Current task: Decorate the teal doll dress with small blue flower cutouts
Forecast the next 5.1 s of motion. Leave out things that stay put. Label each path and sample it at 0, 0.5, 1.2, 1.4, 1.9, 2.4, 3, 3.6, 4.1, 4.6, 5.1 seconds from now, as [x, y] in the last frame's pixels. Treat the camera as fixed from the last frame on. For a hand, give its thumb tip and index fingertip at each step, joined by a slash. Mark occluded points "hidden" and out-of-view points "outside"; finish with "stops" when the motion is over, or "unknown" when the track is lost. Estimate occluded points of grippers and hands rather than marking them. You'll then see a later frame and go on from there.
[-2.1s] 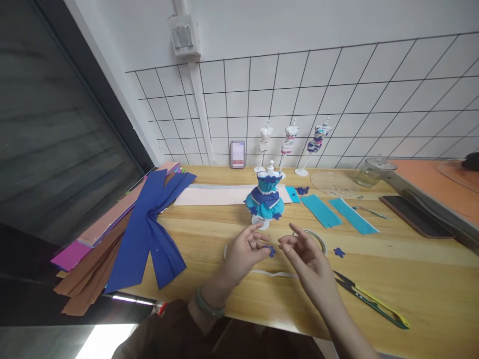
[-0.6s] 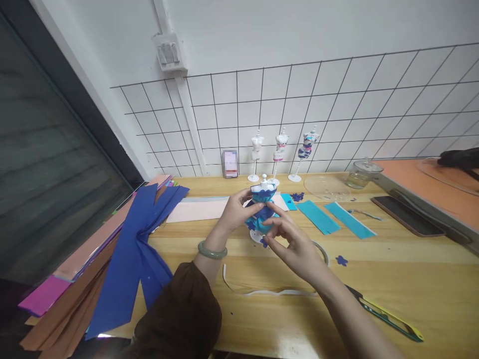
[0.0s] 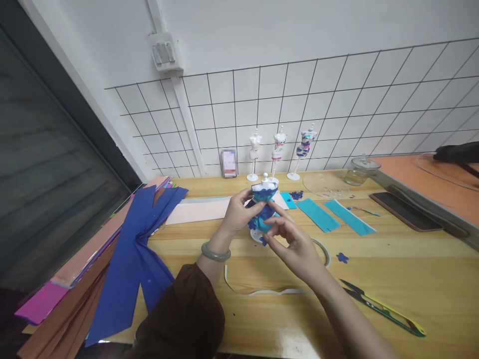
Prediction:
right hand: [267, 235]/[264, 225] [275, 229]/[271, 216] [274, 218]/[270, 206] [274, 218]/[269, 206] [275, 217]/[269, 205] [275, 218]/[270, 206] [273, 220]/[269, 206] [272, 220]/[268, 207] [275, 219]/[272, 205] [271, 220]/[267, 206] [277, 217]/[277, 203]

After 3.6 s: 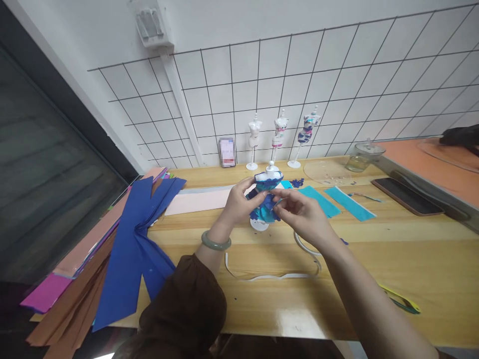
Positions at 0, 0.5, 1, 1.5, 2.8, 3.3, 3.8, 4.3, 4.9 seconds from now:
right hand: [274, 208]/[269, 195] [276, 207]/[273, 193] [272, 208]/[268, 194] [279, 205]/[278, 190] [277, 199]/[287, 179] [274, 191]/[289, 169] [273, 190]/[292, 166] [272, 191]/[287, 167] [271, 192]/[284, 167]

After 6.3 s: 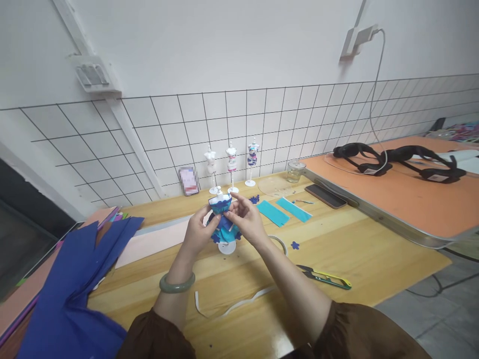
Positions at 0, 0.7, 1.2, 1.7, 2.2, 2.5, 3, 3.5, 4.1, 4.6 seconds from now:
left hand: [221, 215]/[222, 204] [221, 215]/[222, 204] [222, 215]/[223, 204] [222, 215]/[222, 205] [222, 218]/[223, 208] [221, 222]/[222, 205] [229, 216]/[214, 192] [229, 216]/[215, 193] [228, 218]/[212, 191] [225, 228]/[222, 201]
right hand: [226, 213]/[230, 192] [226, 213]/[229, 192] [230, 215]/[233, 195] [298, 232]/[296, 221] [306, 246]/[302, 237] [303, 248]/[301, 238] [302, 246]/[300, 239] [304, 247]/[302, 242] [305, 247]/[303, 243] [306, 249]/[305, 245]

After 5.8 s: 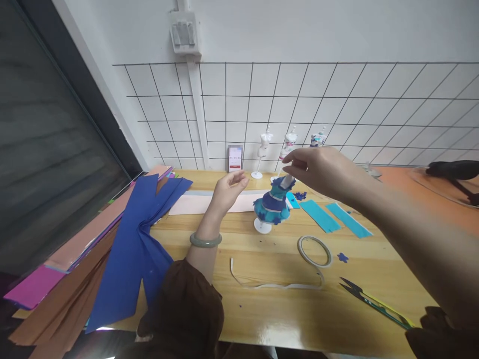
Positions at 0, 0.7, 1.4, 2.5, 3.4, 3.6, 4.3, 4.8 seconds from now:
mini mannequin in teal and blue dress: [274, 201] [284, 204] [282, 201] [277, 200] [282, 209] stops
left hand: [249, 180]/[246, 172] [268, 192]/[266, 181] [284, 197]/[274, 176] [280, 195]/[268, 173] [290, 206]/[280, 178] [288, 205]/[277, 177] [288, 209]/[278, 174] [273, 187]/[263, 161]
right hand: [288, 167]/[285, 168] [301, 169]/[294, 167] [291, 166]/[286, 163] [286, 193]/[280, 187] [298, 205]/[291, 200] [296, 204]/[291, 199] [354, 249]/[351, 239] [350, 260]/[346, 240]

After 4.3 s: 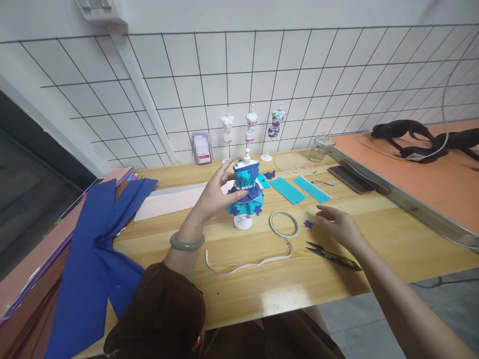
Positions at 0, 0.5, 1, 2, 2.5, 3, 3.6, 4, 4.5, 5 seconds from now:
white tape strip: [249, 265] [249, 265] [249, 265] [249, 265] [249, 265] [287, 251] [287, 252] [206, 267] [207, 265] [233, 259]
left hand: [246, 193]/[234, 158] [209, 175]/[194, 147] [308, 239]/[307, 234] [276, 238]/[269, 248] [285, 248]/[278, 248] [294, 252]/[292, 258] [291, 255]/[294, 255] [292, 251]/[299, 247] [294, 251]/[301, 256] [292, 251]/[295, 253]
right hand: [315, 216]/[313, 207] [314, 226]/[310, 208] [313, 229]/[316, 206] [312, 255]/[303, 247] [308, 261]/[299, 254] [302, 254]/[296, 252] [302, 252]/[298, 255] [302, 255]/[296, 256] [302, 255]/[296, 255] [317, 254]/[308, 247]

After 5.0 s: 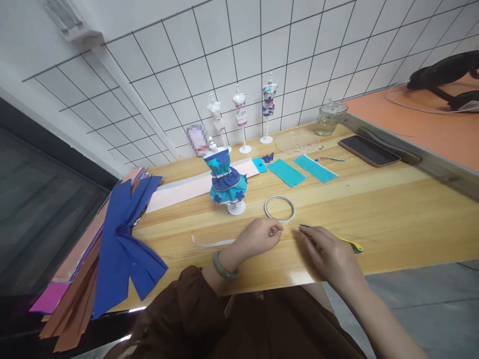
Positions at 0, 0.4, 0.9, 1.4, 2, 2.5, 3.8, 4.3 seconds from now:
white tape strip: [223, 242] [197, 241] [197, 241] [197, 241] [197, 242] [196, 242] [214, 250] [214, 250]
yellow and black thread snips: [350, 244] [313, 232] [295, 235] [285, 232] [284, 232] [283, 232] [339, 243] [339, 243]
left hand: [279, 234]/[284, 236] [280, 234]/[282, 230] [282, 230]/[281, 225] [283, 232]/[283, 227] [282, 233]/[283, 227] [282, 235]/[284, 227] [279, 243]/[282, 230] [273, 245]/[275, 230]
right hand: [305, 237]/[299, 231] [325, 242]/[318, 233] [298, 241]/[291, 237] [288, 236]/[282, 234] [289, 236]/[284, 235] [288, 238]/[284, 230] [290, 236]/[286, 234] [278, 235]/[277, 241]

